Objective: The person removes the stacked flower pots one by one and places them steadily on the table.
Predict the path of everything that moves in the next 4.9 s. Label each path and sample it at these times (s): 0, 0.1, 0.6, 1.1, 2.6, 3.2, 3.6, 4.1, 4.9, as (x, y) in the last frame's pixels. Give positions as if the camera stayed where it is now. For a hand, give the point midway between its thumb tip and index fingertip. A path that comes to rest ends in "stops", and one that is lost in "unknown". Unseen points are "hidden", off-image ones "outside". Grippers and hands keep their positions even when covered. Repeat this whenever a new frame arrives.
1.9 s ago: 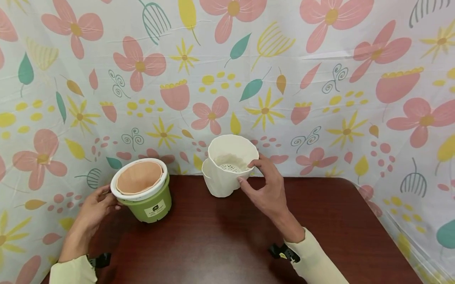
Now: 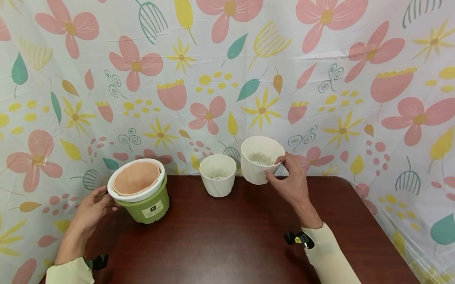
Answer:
white ribbed flower pot: (261, 160) (261, 161) (258, 168) (258, 174) stops
right hand: (279, 168) (279, 169) (277, 174) (277, 179) (277, 179) (277, 175) (275, 171) (272, 169) (255, 167)

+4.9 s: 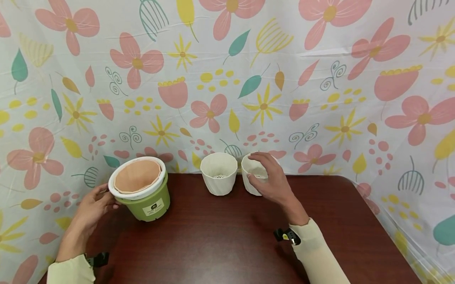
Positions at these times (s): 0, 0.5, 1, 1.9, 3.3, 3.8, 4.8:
right hand: (256, 166) (240, 167) (223, 169) (194, 170) (155, 177) (153, 180) (159, 183)

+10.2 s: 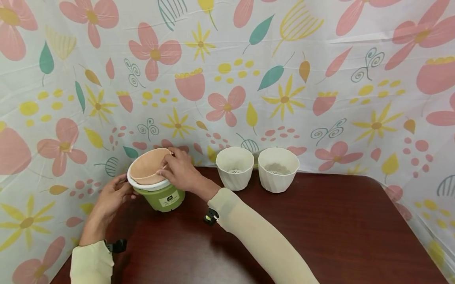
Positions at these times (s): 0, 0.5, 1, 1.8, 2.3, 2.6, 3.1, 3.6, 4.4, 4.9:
peach flower pot: (151, 167) (149, 166) (147, 163) (149, 160) (148, 157) (148, 154) (149, 152) (154, 156) (169, 164) (180, 168)
right hand: (168, 171) (167, 170) (166, 167) (166, 163) (166, 159) (167, 157) (168, 156) (175, 162) (191, 172) (202, 177)

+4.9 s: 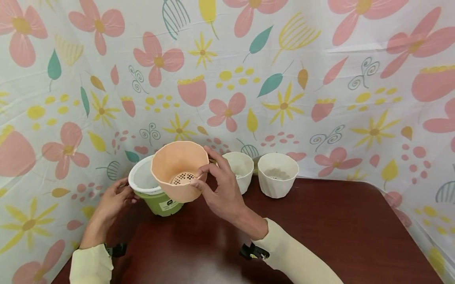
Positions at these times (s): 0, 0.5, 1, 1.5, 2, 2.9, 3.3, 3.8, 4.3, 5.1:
peach flower pot: (181, 172) (192, 171) (201, 171) (211, 172) (223, 171) (255, 163) (265, 161) (287, 155) (305, 155) (330, 154)
right hand: (202, 181) (213, 181) (221, 182) (232, 182) (244, 181) (274, 175) (286, 173) (308, 167) (327, 167) (353, 167)

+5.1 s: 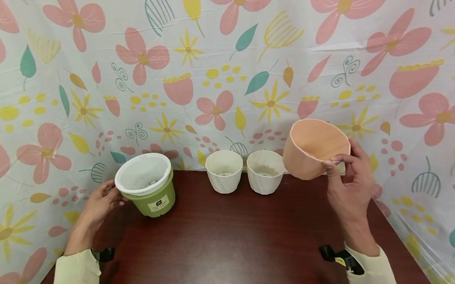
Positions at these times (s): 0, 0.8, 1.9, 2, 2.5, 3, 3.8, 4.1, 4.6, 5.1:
peach flower pot: (315, 150) (326, 151) (318, 160) (317, 161) (314, 166) (313, 169) (312, 173) stops
right hand: (337, 161) (345, 160) (334, 168) (333, 168) (329, 172) (330, 174) stops

